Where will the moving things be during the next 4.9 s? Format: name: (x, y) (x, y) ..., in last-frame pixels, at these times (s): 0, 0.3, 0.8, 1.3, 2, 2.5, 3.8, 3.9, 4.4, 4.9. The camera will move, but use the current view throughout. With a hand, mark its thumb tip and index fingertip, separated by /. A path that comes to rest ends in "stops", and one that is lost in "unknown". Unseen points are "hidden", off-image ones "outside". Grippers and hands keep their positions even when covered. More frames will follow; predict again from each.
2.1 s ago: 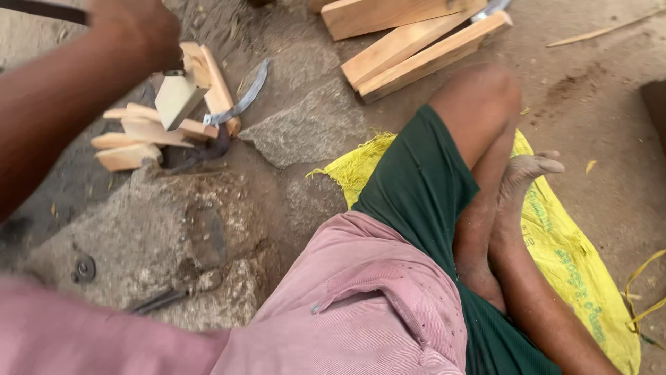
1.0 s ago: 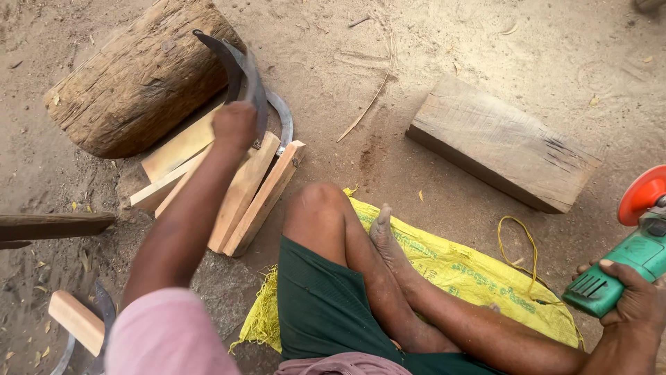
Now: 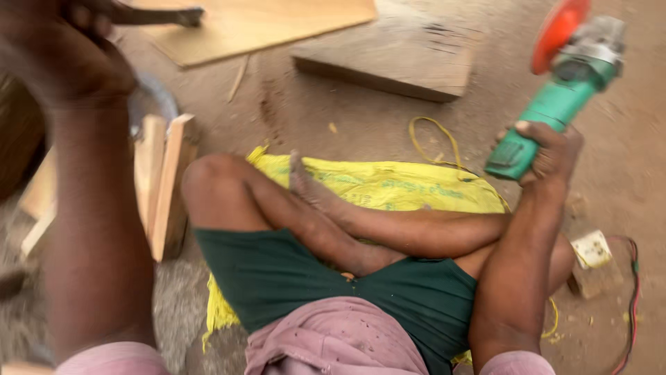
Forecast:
green angle grinder with orange disc: (562, 92) (554, 105) (487, 91) (535, 80) (384, 66) (438, 111) (553, 68) (582, 78) (426, 127) (552, 73)
curved blade cutter on wooden base: (239, 23) (391, 75) (407, 66) (420, 72) (441, 66) (445, 63) (431, 69) (432, 62) (434, 41) (412, 54)
left hand: outside/(84, 7) (276, 42)/(272, 62) (313, 32)/(312, 64) (324, 44)/(316, 71) (325, 44)/(322, 72) (321, 47)/(324, 71) (314, 59)/(310, 82) (317, 50)/(317, 71) (344, 41)/(344, 68) (298, 49)/(290, 74)
right hand: (526, 124)/(533, 113) (517, 140)/(531, 131) (466, 139)/(493, 119) (502, 125)/(533, 114) (391, 118)/(409, 95) (434, 165)/(455, 144) (518, 110)/(559, 98) (543, 117)/(580, 106) (428, 181)/(447, 157) (521, 109)/(559, 100)

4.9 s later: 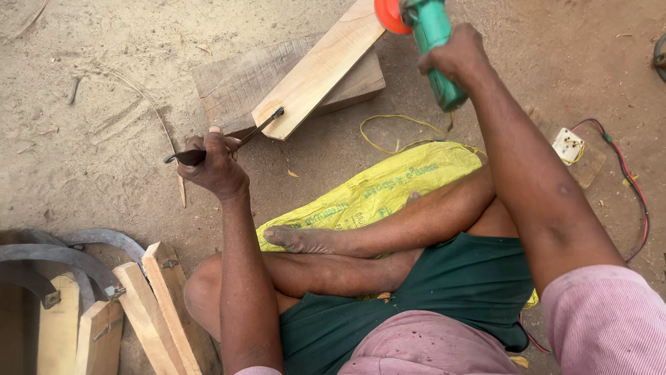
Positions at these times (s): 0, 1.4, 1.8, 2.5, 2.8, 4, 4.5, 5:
green angle grinder with orange disc: (430, 29) (339, 93) (432, 60) (438, 46) (386, 74) (350, 87) (372, 73) (402, 36)
curved blade cutter on wooden base: (312, 78) (304, 94) (300, 77) (300, 88) (302, 96) (282, 103) (294, 100) (304, 90)
left hand: (213, 130)/(219, 155) (213, 133)/(224, 152) (156, 172)/(196, 139) (265, 174)/(274, 184) (282, 163)/(286, 176) (283, 161)/(289, 174) (273, 170)/(279, 180) (263, 180)/(270, 184)
right hand: (424, 70)/(447, 47) (368, 135)/(372, 110) (422, 102)/(433, 85) (427, 95)/(442, 75) (392, 121)/(407, 94) (373, 137)/(378, 107) (384, 123)/(394, 92) (406, 73)/(407, 52)

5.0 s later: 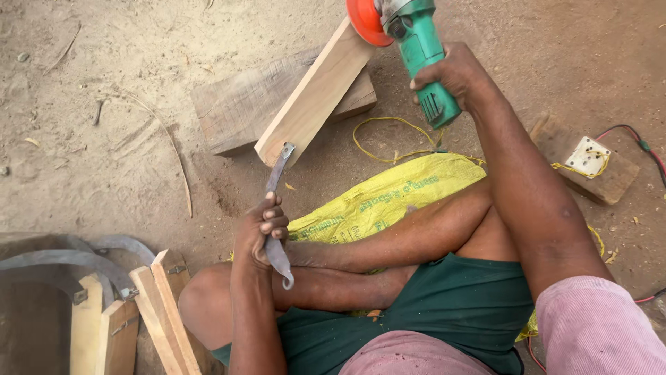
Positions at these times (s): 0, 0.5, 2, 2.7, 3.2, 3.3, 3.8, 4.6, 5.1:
green angle grinder with orange disc: (416, 42) (436, 74) (410, 53) (349, 149) (462, 41) (453, 68) (460, 67) (450, 74) (363, 127)
curved blade cutter on wooden base: (310, 104) (309, 90) (319, 120) (329, 95) (319, 107) (321, 100) (302, 85) (319, 101) (307, 100)
left hand: (268, 195)/(275, 199) (228, 165)/(259, 160) (175, 132)/(193, 137) (150, 127)/(181, 130) (148, 137)/(176, 140) (155, 142)/(179, 143) (270, 163)/(250, 151) (258, 152)/(248, 164) (253, 145)/(254, 159)
right hand: (420, 82)/(424, 58) (431, 111)/(433, 103) (419, 110)/(441, 73) (386, 190)/(386, 158) (459, 80)/(469, 69) (452, 102)/(456, 93) (447, 103)/(451, 91) (443, 114)/(449, 98) (378, 174)/(385, 148)

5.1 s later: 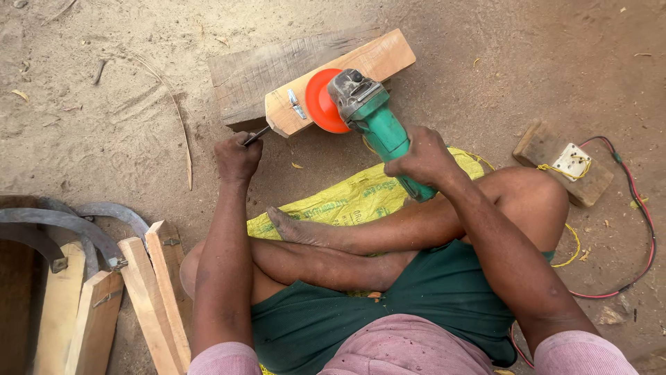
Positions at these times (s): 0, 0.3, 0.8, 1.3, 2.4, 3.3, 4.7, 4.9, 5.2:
green angle grinder with orange disc: (377, 123) (439, 76) (383, 58) (459, 78) (446, 66) (335, 96) (439, 94) (443, 82) (436, 83)
curved blade cutter on wooden base: (312, 94) (328, 88) (325, 90) (328, 86) (311, 72) (312, 111) (100, 158) outside outside
left hand: (253, 134)/(253, 148) (257, 140)/(256, 150) (255, 139)/(253, 151) (251, 133)/(252, 148) (259, 139)/(259, 146) (241, 134)/(238, 152) (22, 252)/outside outside outside
right hand: (389, 170)/(395, 146) (429, 114)/(436, 100) (386, 107)/(402, 80) (459, 109)/(459, 101) (443, 114)/(458, 95) (368, 139)/(368, 112) (428, 121)/(421, 115) (431, 113)/(422, 105) (426, 112)/(418, 101)

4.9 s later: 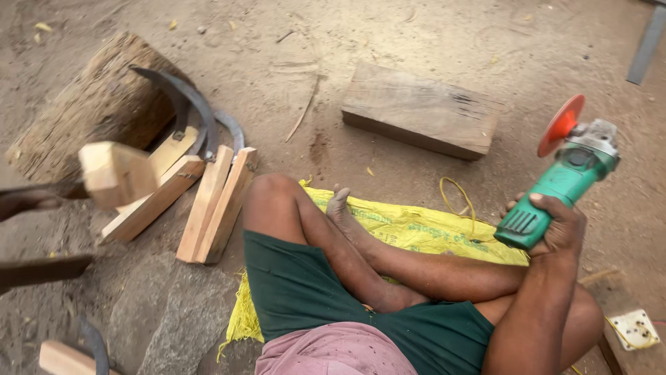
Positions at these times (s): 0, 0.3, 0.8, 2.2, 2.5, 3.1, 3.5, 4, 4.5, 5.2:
green angle grinder with orange disc: (562, 182) (555, 180) (535, 193) (564, 173) (556, 185) (550, 152) (474, 113) (417, 96) (523, 133) (478, 118)
curved blade cutter on wooden base: (114, 175) outside hidden hidden hidden hidden hidden hidden hidden hidden
curved blade cutter on wooden base: (206, 198) (206, 198) (206, 198) (364, 62) (433, 90) (438, 114) (432, 112) (440, 111) (424, 114) (428, 112)
left hand: (89, 195)/(39, 209) (80, 241)/(44, 262) (191, 155)/(188, 156) outside/(318, 2) (320, 60)/(321, 69) (341, 59)/(334, 81) (343, 61)/(338, 84) (346, 64)/(340, 86) (337, 80)/(331, 95) (341, 84)/(340, 99)
right hand: (535, 200)/(529, 193) (530, 198)/(527, 188) (530, 193)/(524, 188) (533, 194)/(537, 186) (521, 205)/(530, 199) (520, 183)/(544, 179) (454, 150)/(480, 137) (416, 136)/(435, 119) (498, 163)/(524, 160) (466, 151)/(490, 145)

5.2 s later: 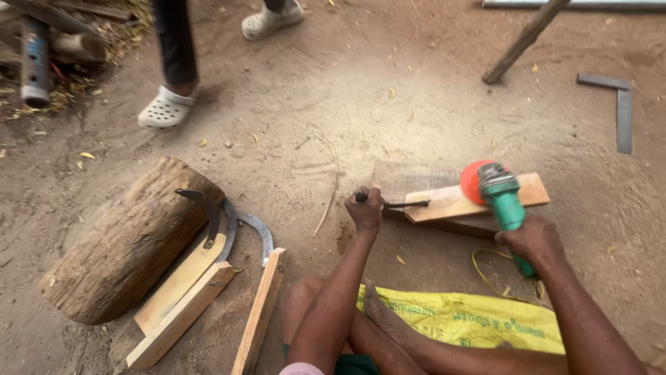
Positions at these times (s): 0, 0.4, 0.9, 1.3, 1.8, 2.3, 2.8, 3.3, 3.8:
green angle grinder with orange disc: (504, 206) (527, 207) (540, 205) (509, 212) (478, 229) (506, 198) (565, 194) (448, 233) (464, 191)
curved blade cutter on wooden base: (453, 202) (447, 193) (450, 192) (448, 189) (439, 185) (441, 186) (452, 183) (446, 182) (452, 185)
right hand: (500, 238)/(521, 230) (513, 238)/(534, 233) (526, 239)/(550, 226) (506, 249)/(522, 237) (481, 266)/(496, 256) (501, 235)/(521, 225) (544, 224)/(568, 216) (461, 273)/(473, 256) (468, 227)/(488, 213)

